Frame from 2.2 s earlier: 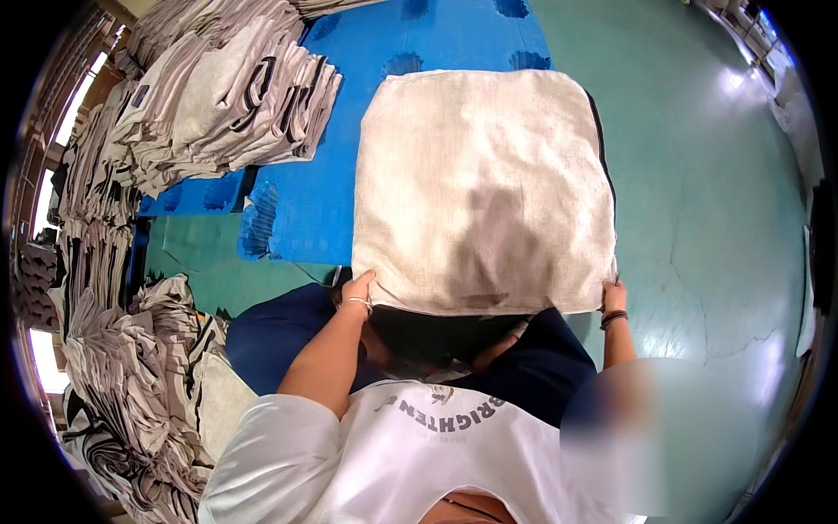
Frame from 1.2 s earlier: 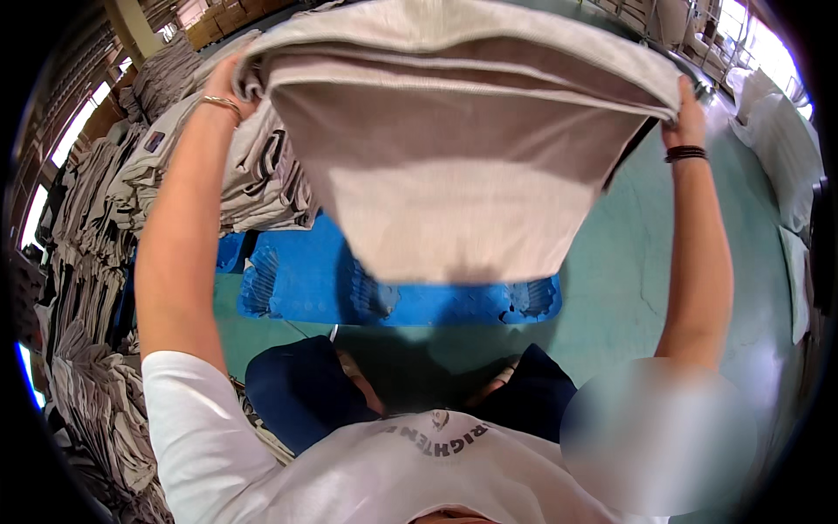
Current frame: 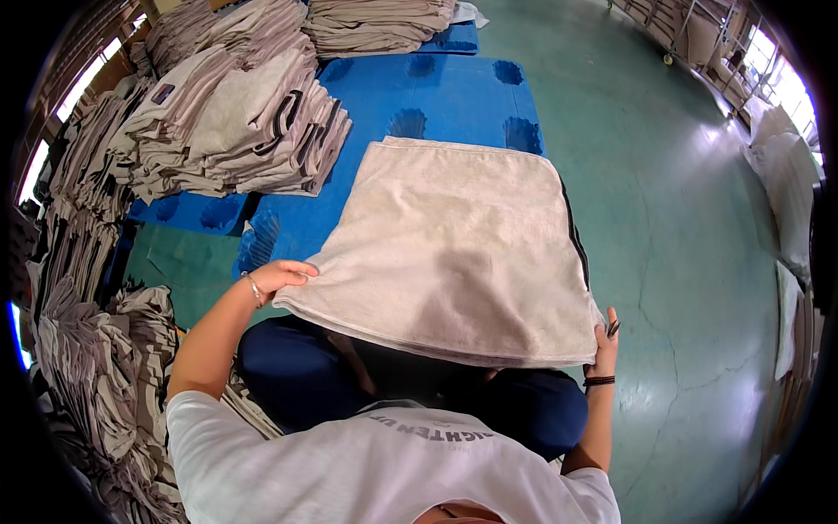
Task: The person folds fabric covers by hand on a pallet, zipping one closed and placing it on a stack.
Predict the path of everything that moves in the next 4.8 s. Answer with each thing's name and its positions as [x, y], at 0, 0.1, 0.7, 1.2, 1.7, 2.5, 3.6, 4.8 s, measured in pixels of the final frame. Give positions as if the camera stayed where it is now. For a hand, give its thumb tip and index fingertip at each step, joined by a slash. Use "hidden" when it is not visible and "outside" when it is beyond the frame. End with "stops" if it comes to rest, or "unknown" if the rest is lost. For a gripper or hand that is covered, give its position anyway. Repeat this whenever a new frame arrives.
beige fabric cover with black zipper: [452, 255] [451, 258] [452, 229] [452, 230] [450, 230] [449, 225] [453, 245] [447, 240]
small dark thread snips: [613, 327] [618, 329] [625, 221] [592, 286] hidden hidden [523, 272] [506, 271]
left hand: [306, 283]/[316, 275] [296, 284]/[304, 279] [278, 153]/[302, 162] [318, 255]/[313, 258] [324, 250]/[320, 243] [479, 268]/[485, 249] [450, 319]/[477, 301] [455, 308]/[479, 284]
right hand: [598, 326]/[603, 311] [602, 330]/[604, 318] [615, 216]/[606, 215] [577, 284]/[580, 285] [535, 252]/[530, 240] [485, 246]/[477, 247] [509, 281]/[511, 279] [503, 278]/[502, 277]

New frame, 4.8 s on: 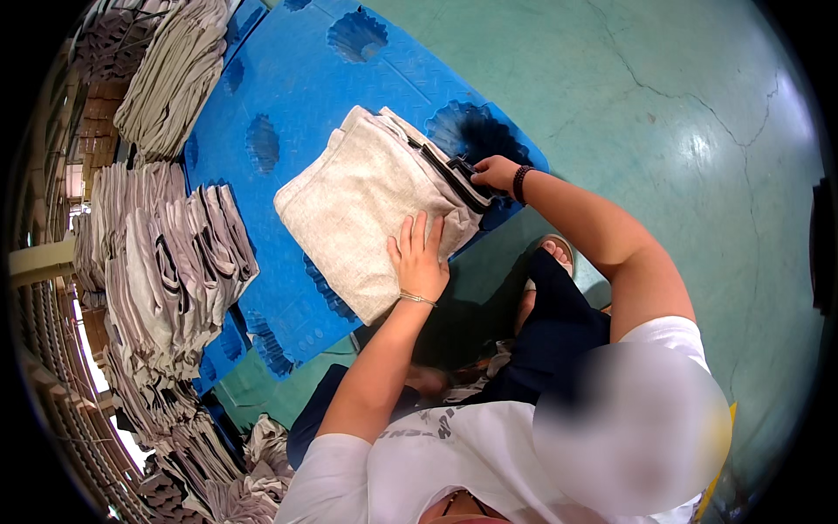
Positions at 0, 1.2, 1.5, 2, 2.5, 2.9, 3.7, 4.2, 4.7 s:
right hand: [469, 180]/[469, 176] [463, 169]/[460, 173] [477, 161]/[472, 166] [471, 174]/[468, 178] [469, 163]/[467, 168] [480, 171]/[474, 170] [465, 173]/[459, 172] stops

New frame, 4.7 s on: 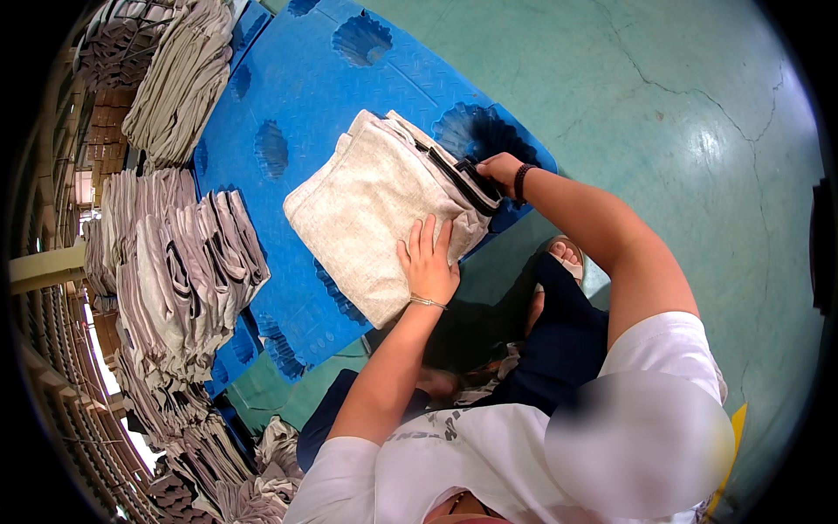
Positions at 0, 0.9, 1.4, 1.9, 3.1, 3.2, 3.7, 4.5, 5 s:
beige fabric cover with black zipper: hidden [381, 205] [394, 208] [389, 214] [377, 250] [375, 251] [387, 240] [300, 399] [66, 315]
small dark thread snips: [474, 164] [464, 160] [448, 147] hidden hidden hidden [483, 172] [489, 182] [492, 188]
right hand: [474, 172]/[469, 171] [459, 164]/[459, 171] [446, 174]/[444, 137] [449, 179]/[464, 165] [394, 190]/[372, 185] [413, 196]/[395, 191] [475, 186]/[471, 179] [482, 176]/[485, 180] [489, 200]/[491, 199]

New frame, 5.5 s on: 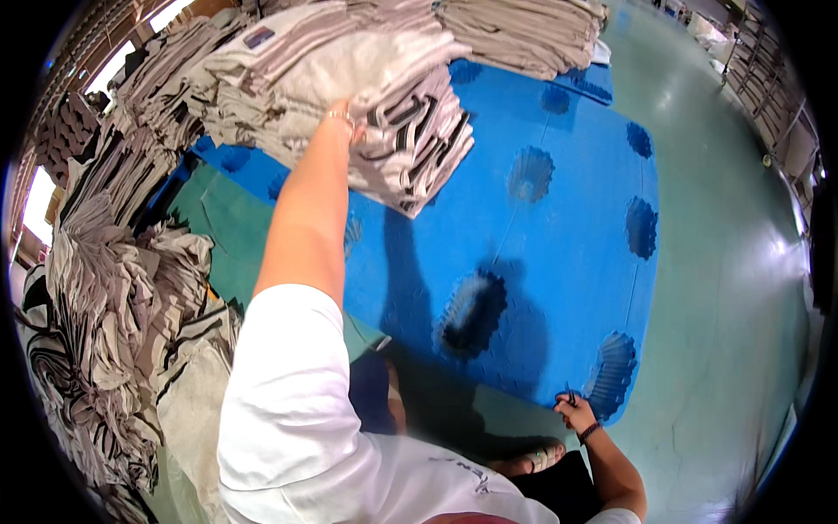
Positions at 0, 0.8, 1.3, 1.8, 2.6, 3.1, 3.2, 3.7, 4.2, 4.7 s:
beige fabric cover with black zipper: [196, 406] [196, 406] [196, 406] [215, 448] [217, 441] [219, 445] [222, 452] [225, 442] [205, 461] [191, 455]
small dark thread snips: [568, 398] [542, 396] [523, 403] [534, 401] [545, 401] [555, 396] stops
left hand: [355, 93]/[363, 106] [287, 408]/[277, 396] [298, 490]/[277, 469] [284, 450]/[264, 441] [280, 455]/[263, 441] [275, 497]/[278, 503] [281, 504]/[282, 506] [234, 507]/[251, 513] [221, 475]/[223, 481] [246, 446]/[244, 442]
right hand: [560, 403]/[557, 401] [534, 405]/[531, 401] [521, 414]/[519, 409] [529, 411]/[526, 410] [537, 410]/[536, 409] [546, 403]/[546, 402] stops

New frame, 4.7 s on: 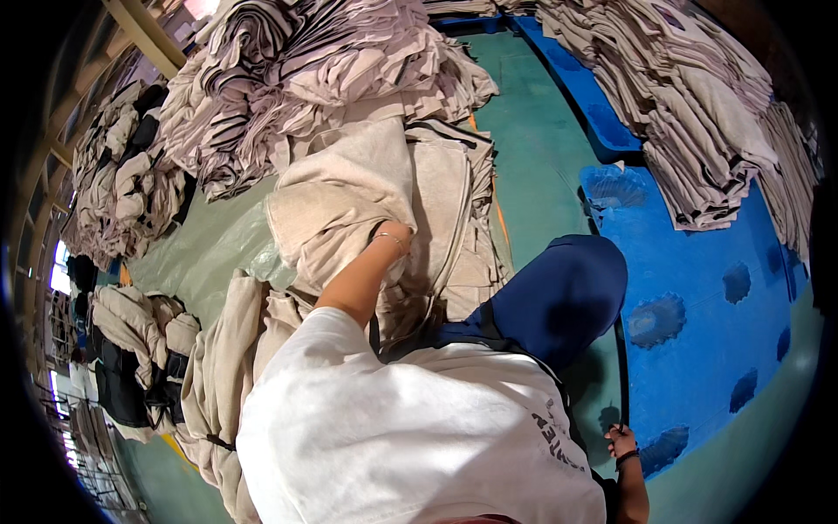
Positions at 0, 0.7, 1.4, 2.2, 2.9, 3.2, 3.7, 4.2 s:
beige fabric cover with black zipper: [347, 203] [350, 210] [402, 193] [692, 137] [762, 297] [788, 342] [787, 352] [712, 364]
small dark thread snips: [619, 428] [616, 432] hidden hidden [755, 433] [720, 450] [672, 465] [635, 473]
left hand: [403, 243]/[401, 239] [390, 274]/[367, 265] [357, 155]/[362, 158] outside [782, 112]/[784, 130] unknown
right hand: [613, 428]/[610, 429] [611, 430]/[609, 430] [623, 407]/[622, 403] [676, 298]/[736, 301] [756, 425]/[766, 416] unknown

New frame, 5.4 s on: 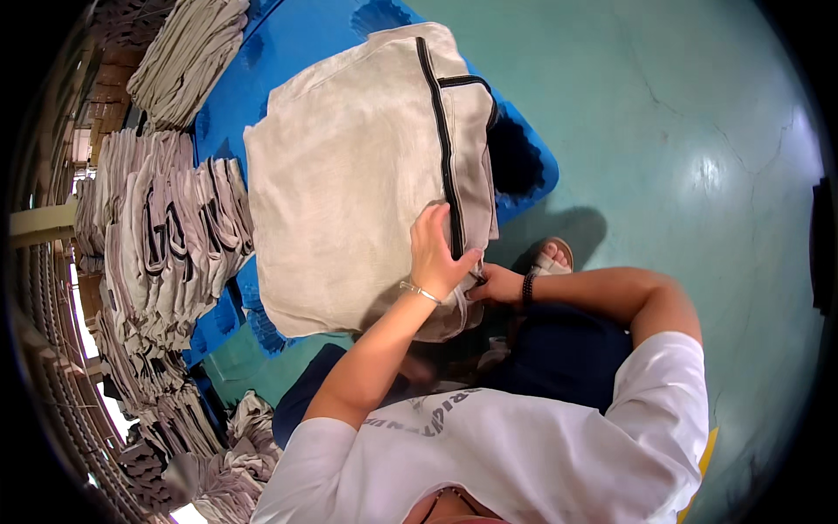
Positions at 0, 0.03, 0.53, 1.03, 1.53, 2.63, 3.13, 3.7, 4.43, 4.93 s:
beige fabric cover with black zipper: [367, 190] [368, 191] [370, 194] [371, 195] [369, 199] [370, 205] [375, 207] [371, 202] stops
small dark thread snips: [477, 274] [477, 276] [507, 261] [489, 250] hidden hidden [473, 261] [606, 142] [551, 154] [466, 239]
left hand: [474, 251]/[441, 210] [473, 254]/[442, 213] [445, 263]/[430, 231] [462, 272]/[458, 263] [468, 268]/[455, 255] [436, 272]/[440, 274] [457, 273]/[462, 274] [468, 271]/[464, 257] [443, 212]/[440, 214] [438, 212]/[438, 213]
right hand: [469, 286]/[459, 275] [469, 300]/[457, 289] [499, 267]/[497, 259] [491, 259]/[480, 236] [498, 241]/[483, 228] [501, 258]/[485, 247] [470, 273]/[464, 261] [592, 146]/[593, 145] [539, 156]/[534, 140] [469, 248]/[455, 236]

